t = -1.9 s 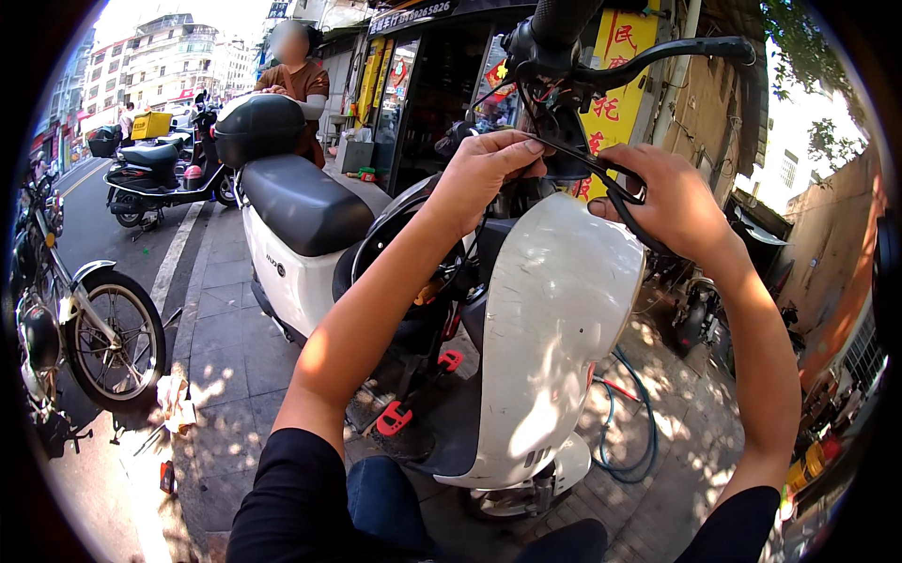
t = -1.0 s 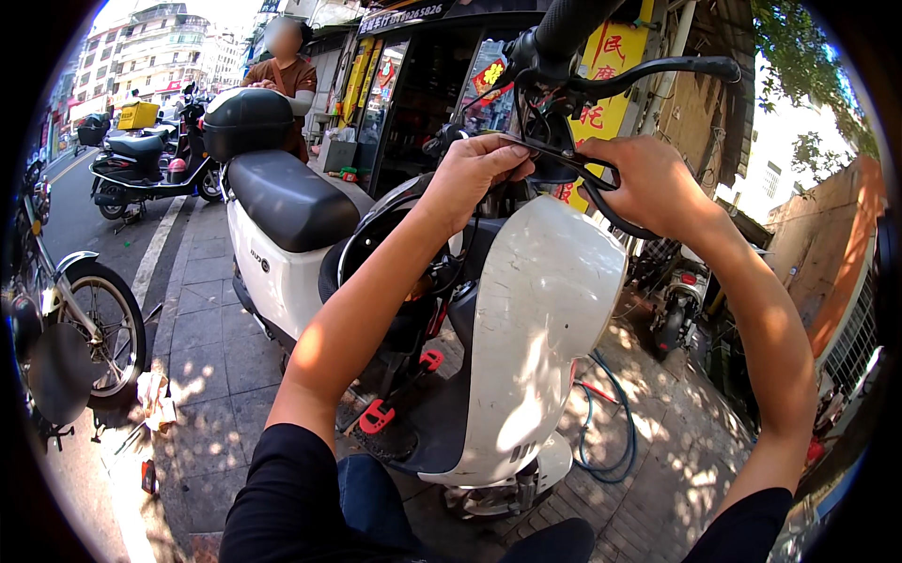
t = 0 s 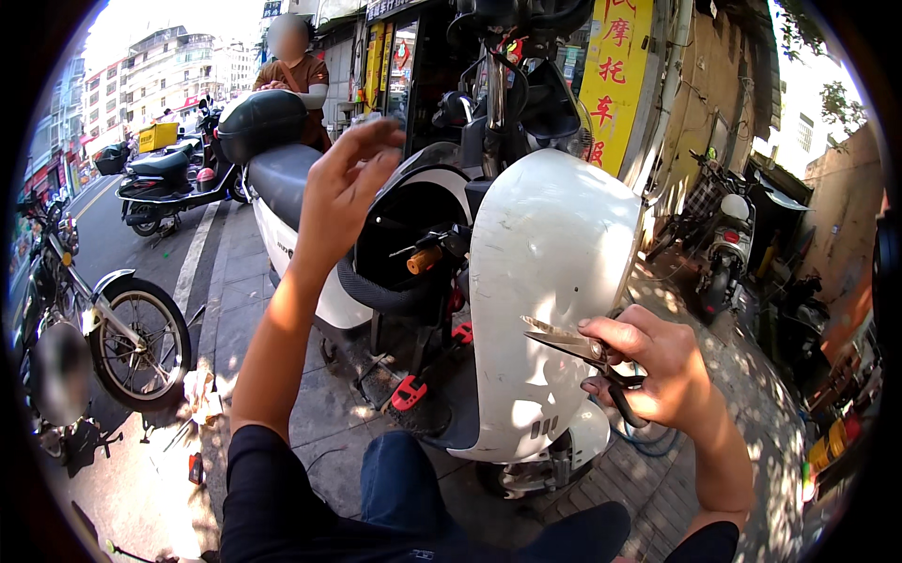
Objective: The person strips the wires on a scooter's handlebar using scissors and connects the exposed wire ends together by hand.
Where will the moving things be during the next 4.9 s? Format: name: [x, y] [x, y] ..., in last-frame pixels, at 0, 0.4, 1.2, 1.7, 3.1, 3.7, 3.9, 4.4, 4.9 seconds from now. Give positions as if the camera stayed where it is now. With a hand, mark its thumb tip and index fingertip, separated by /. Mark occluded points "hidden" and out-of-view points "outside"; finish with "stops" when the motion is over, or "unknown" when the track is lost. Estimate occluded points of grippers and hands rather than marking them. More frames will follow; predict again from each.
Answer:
black-handled scissors: [595, 352] [643, 297] [598, 152] stops
thin handlebar wires in black sleeve: [464, 62] [466, 70] [477, 86] [482, 85] stops
left hand: [387, 162]/[388, 135] [463, 87]/[471, 78] [477, 95]/[490, 97] [477, 93]/[490, 97] [475, 96]/[490, 98] [478, 97]/[493, 101] [478, 90]/[495, 95] stops
right hand: [593, 382]/[595, 332] [631, 347]/[650, 275] [626, 201]/[612, 131] [617, 202]/[607, 135] [609, 202]/[608, 136] [611, 198]/[605, 136] [611, 196]/[607, 133] [600, 202]/[605, 138] [601, 197]/[605, 134]

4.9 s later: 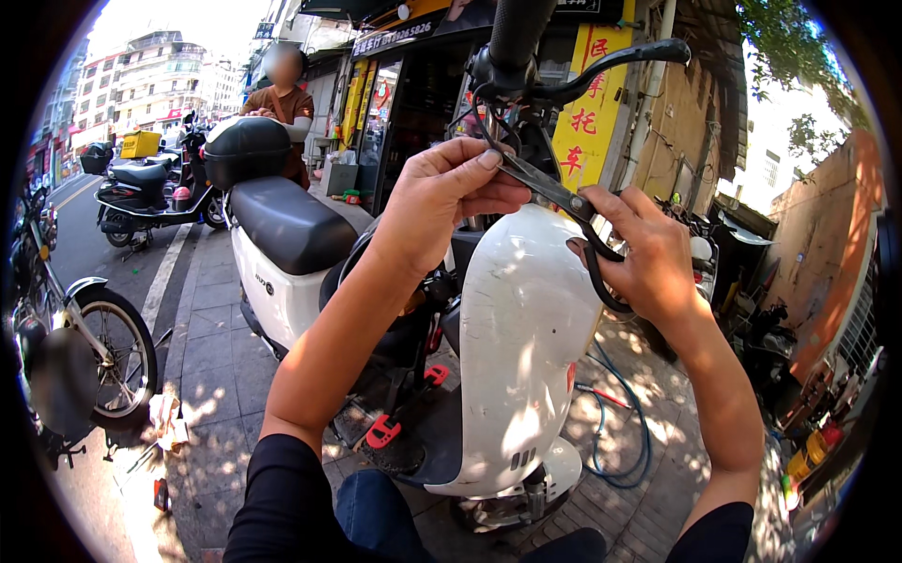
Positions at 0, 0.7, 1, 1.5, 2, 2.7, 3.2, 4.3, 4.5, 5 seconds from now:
black-handled scissors: [578, 205] [579, 201] [578, 202] [576, 200] [576, 200] [571, 192] [658, 298] hidden hidden hidden
thin handlebar wires in black sleeve: [492, 142] [496, 140] [498, 143] [494, 141] [497, 142] [482, 144] [472, 145] [497, 143] [489, 145] [484, 145]
left hand: [488, 152]/[500, 152] [492, 150]/[503, 151] [510, 167]/[522, 170] [523, 177]/[530, 180] [528, 178]/[533, 183] unknown
right hand: [581, 246]/[588, 193] [579, 241]/[587, 187] [578, 244]/[587, 191] [576, 243]/[585, 190] [576, 244]/[585, 191] [568, 234]/[581, 186] [633, 330]/[650, 292] [510, 155]/[510, 138] [506, 158]/[510, 142] [507, 164]/[498, 143]

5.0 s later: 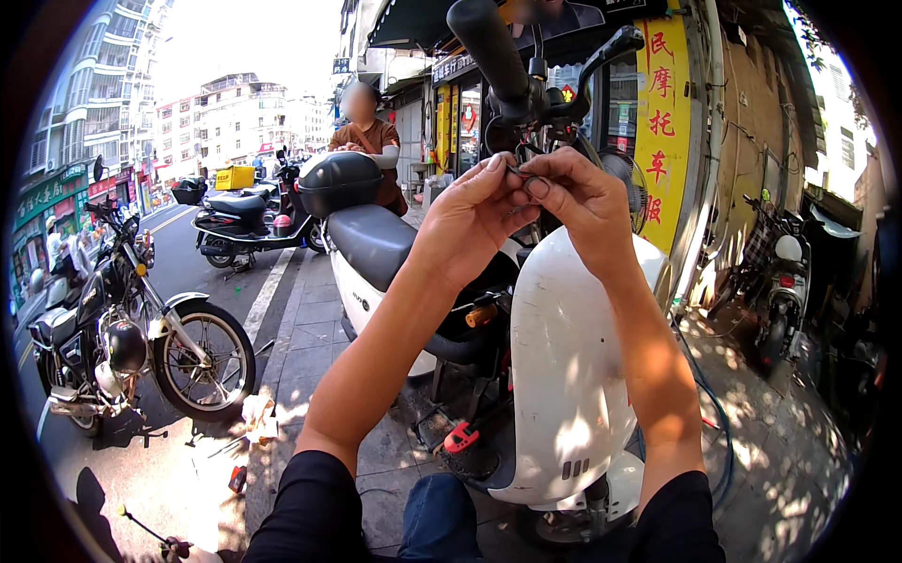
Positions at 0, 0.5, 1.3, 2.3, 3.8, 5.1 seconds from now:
left hand: [485, 159]/[506, 158] [487, 158]/[506, 161] [502, 158]/[510, 156] [496, 178]/[495, 169] [490, 169]/[490, 163] [493, 160]/[485, 153]
right hand: [536, 184]/[526, 165] [522, 190]/[522, 172] [538, 176]/[540, 162] [516, 191]/[514, 175] [518, 166]/[508, 166] [524, 181]/[523, 184]

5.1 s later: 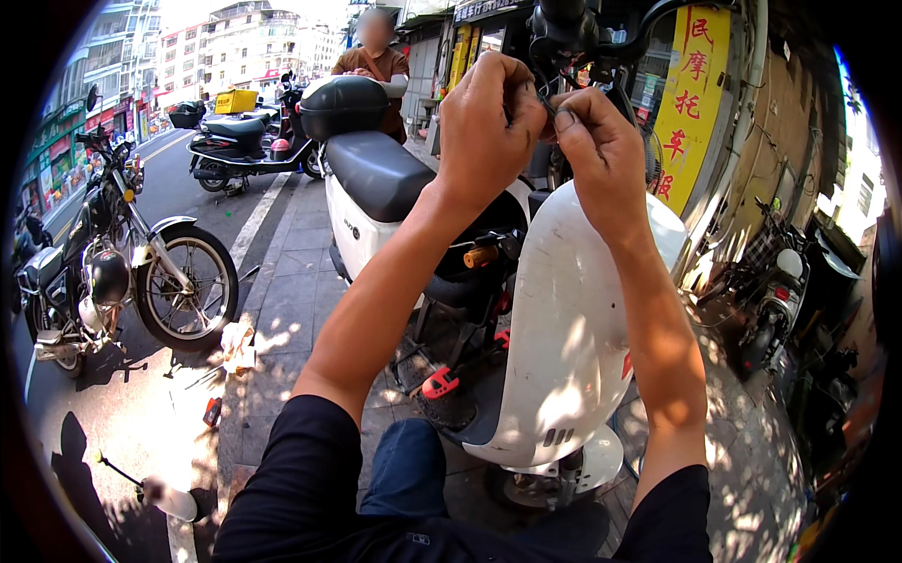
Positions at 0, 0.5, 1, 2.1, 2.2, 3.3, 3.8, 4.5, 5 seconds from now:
thin handlebar wires in black sleeve: [548, 107] [555, 103] [583, 96] [566, 87] [562, 87] hidden hidden [512, 77] [522, 81]
left hand: [524, 88]/[517, 79] [528, 76]/[521, 70] [579, 129]/[564, 81] [551, 95]/[556, 108] [546, 93]/[551, 107] unknown
right hand: [557, 116]/[554, 120] [570, 113]/[556, 112] [606, 107]/[587, 114] [586, 87]/[566, 87] [583, 83]/[562, 85] [639, 536]/[634, 537] [593, 537]/[592, 538] [554, 508]/[553, 508] [590, 466]/[594, 464]

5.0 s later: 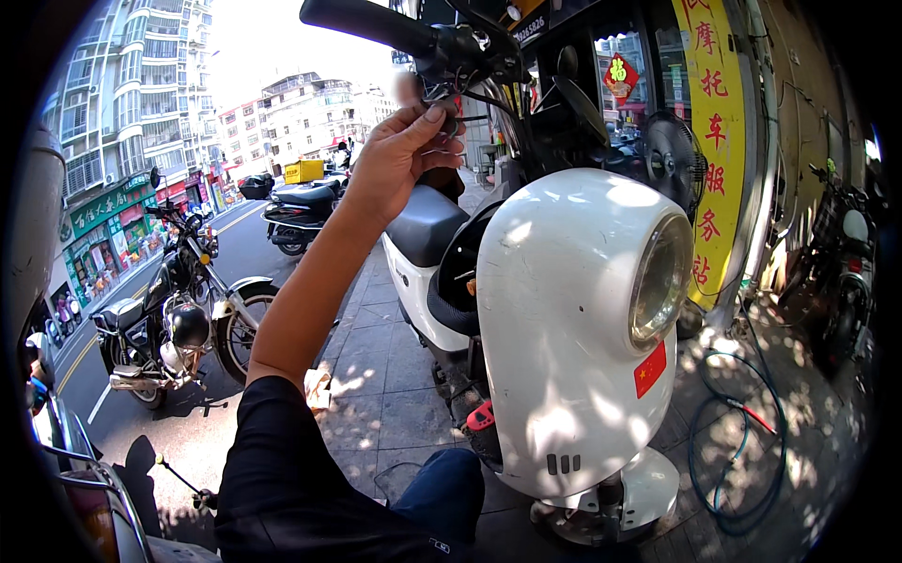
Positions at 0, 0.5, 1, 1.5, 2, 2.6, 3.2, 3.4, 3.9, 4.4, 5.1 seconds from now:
black-handled scissors: hidden hidden [663, 252] [558, 154] [535, 137] [516, 141] [528, 138] [524, 140] [514, 129] [518, 138] [498, 140]
thin handlebar wires in black sleeve: [451, 113] [461, 108] [469, 105] [482, 105] [461, 105] [436, 113] [456, 109] [450, 114] [436, 113] [449, 106] [439, 106]
left hand: [429, 109]/[447, 112] [442, 109]/[461, 112] [446, 107]/[471, 100] [459, 106]/[481, 101] [438, 100]/[462, 102] [428, 113]/[420, 100] [451, 113]/[433, 102] [445, 118]/[431, 108] [437, 116]/[429, 103] [451, 113]/[447, 107] [419, 108]/[434, 108]
right hand: [658, 500]/[664, 498] [702, 489]/[714, 484] [647, 300]/[665, 224] [566, 197]/[550, 130] [563, 189]/[535, 117] [543, 184]/[519, 128] [555, 181]/[531, 121] [550, 181]/[530, 126] [540, 170]/[510, 110] [526, 194]/[517, 161] [511, 192]/[498, 171]

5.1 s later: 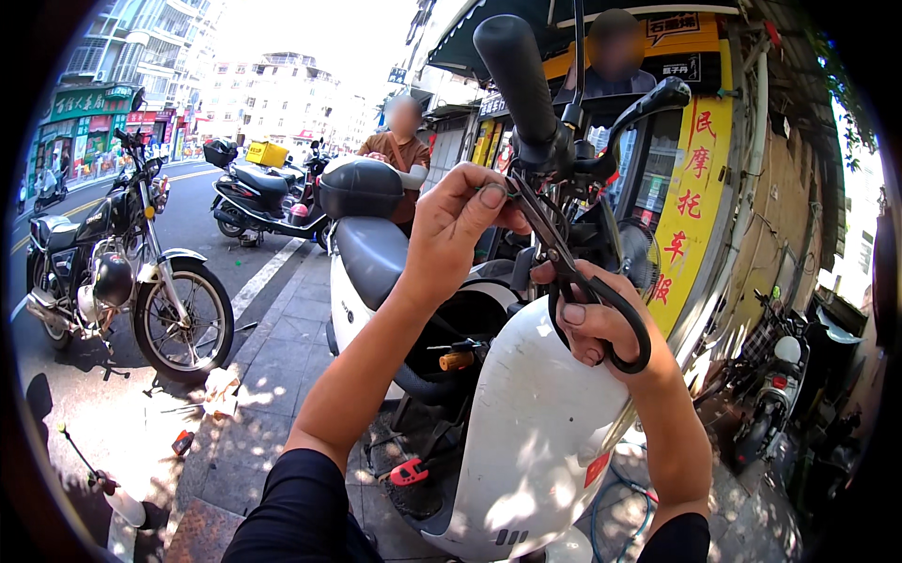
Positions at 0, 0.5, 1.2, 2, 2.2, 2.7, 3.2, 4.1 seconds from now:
black-handled scissors: [560, 255] [560, 260] [566, 261] [615, 227] [578, 210] [612, 186] [604, 261] [599, 265]
thin handlebar wires in black sleeve: [513, 194] [516, 194] [516, 197] [543, 204] [543, 210] [556, 208] [541, 209] [544, 198]
left hand: [496, 189]/[504, 191] [496, 189]/[509, 192] [523, 207]/[516, 192] [538, 207]/[540, 189] [535, 221]/[539, 204] [540, 215]/[537, 206] stops
right hand: [564, 314]/[540, 278] [546, 313]/[553, 260] [548, 309]/[551, 263] [576, 290]/[597, 229] [562, 253]/[586, 187] [564, 220]/[589, 163] [606, 301]/[613, 246] [590, 297]/[602, 249]

